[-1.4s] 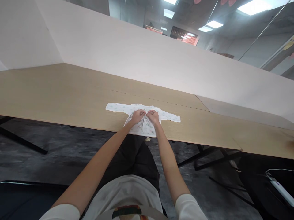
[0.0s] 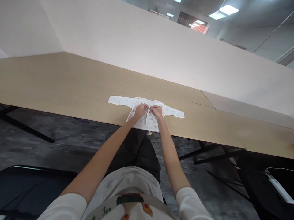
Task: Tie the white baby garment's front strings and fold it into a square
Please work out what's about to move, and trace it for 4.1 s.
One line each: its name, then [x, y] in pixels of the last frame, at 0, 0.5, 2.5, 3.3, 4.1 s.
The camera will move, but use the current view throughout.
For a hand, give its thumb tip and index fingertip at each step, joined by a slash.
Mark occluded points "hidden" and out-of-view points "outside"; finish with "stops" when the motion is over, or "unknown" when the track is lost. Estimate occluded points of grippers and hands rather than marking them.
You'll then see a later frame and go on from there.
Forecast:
left hand: [147, 107]/[149, 108] [146, 109]/[148, 108] [145, 111]/[148, 112] [149, 116]/[150, 116] [148, 114]/[149, 115]

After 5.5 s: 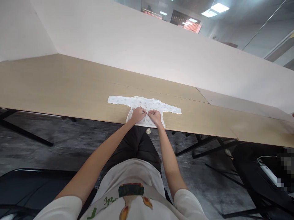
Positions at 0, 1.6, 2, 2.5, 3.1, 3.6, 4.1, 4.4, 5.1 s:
white patterned baby garment: [146, 112] [147, 92] [145, 99] [144, 110] stops
left hand: [145, 113]/[145, 114] [126, 76]/[120, 76] [124, 92]/[119, 94] [108, 105]/[110, 105] [104, 100]/[105, 99] [105, 104]/[106, 100] [106, 104]/[105, 101] [116, 94]/[115, 91] [140, 105]/[142, 104]
right hand: [149, 114]/[148, 113] [175, 86]/[178, 86] [169, 102]/[171, 103] [179, 118]/[177, 117] [182, 114]/[182, 116] [152, 104]/[150, 101] [132, 120]/[131, 117] [112, 172]/[111, 168] [122, 160]/[119, 159]

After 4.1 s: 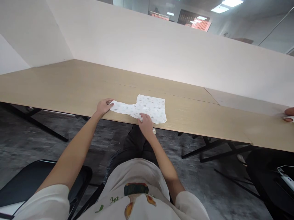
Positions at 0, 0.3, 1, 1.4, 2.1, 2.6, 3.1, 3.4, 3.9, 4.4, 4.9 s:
left hand: [114, 105]/[114, 101] [123, 95]/[122, 92] [145, 106]/[147, 105] [134, 116]/[135, 116] [136, 108]/[137, 108] [139, 101]/[139, 102] [139, 100]/[140, 102] [141, 102]/[140, 103] [140, 102]/[140, 102] [132, 97]/[135, 99] [134, 98]/[136, 102]
right hand: [137, 120]/[137, 117] [118, 169]/[117, 165] [128, 159]/[124, 157] [169, 124]/[164, 121] [170, 114]/[168, 113] [166, 108]/[165, 107] [167, 106]/[166, 105] [166, 107]/[165, 106] [166, 107]/[164, 105] [171, 105]/[168, 106] [170, 106]/[168, 106]

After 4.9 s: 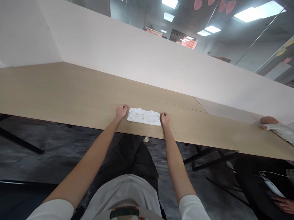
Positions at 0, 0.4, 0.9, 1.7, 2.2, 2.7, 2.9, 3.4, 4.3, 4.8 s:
white patterned baby garment: [144, 117] [144, 117] [151, 99] [145, 119] stops
left hand: [126, 106]/[129, 110] [132, 109]/[132, 110] [135, 88]/[133, 87] [129, 107]/[125, 105] [115, 106]/[112, 104] [110, 102]/[111, 101] [121, 101]/[123, 99] [143, 110]/[143, 111] [145, 110]/[145, 112] [145, 109]/[146, 110]
right hand: [163, 114]/[160, 115] [157, 115]/[158, 114] [169, 98]/[170, 101] [164, 112]/[167, 112] [174, 118]/[174, 116] [178, 116]/[177, 114] [173, 112]/[171, 109] [147, 111]/[145, 111] [149, 112]/[146, 111] [150, 111]/[150, 108]

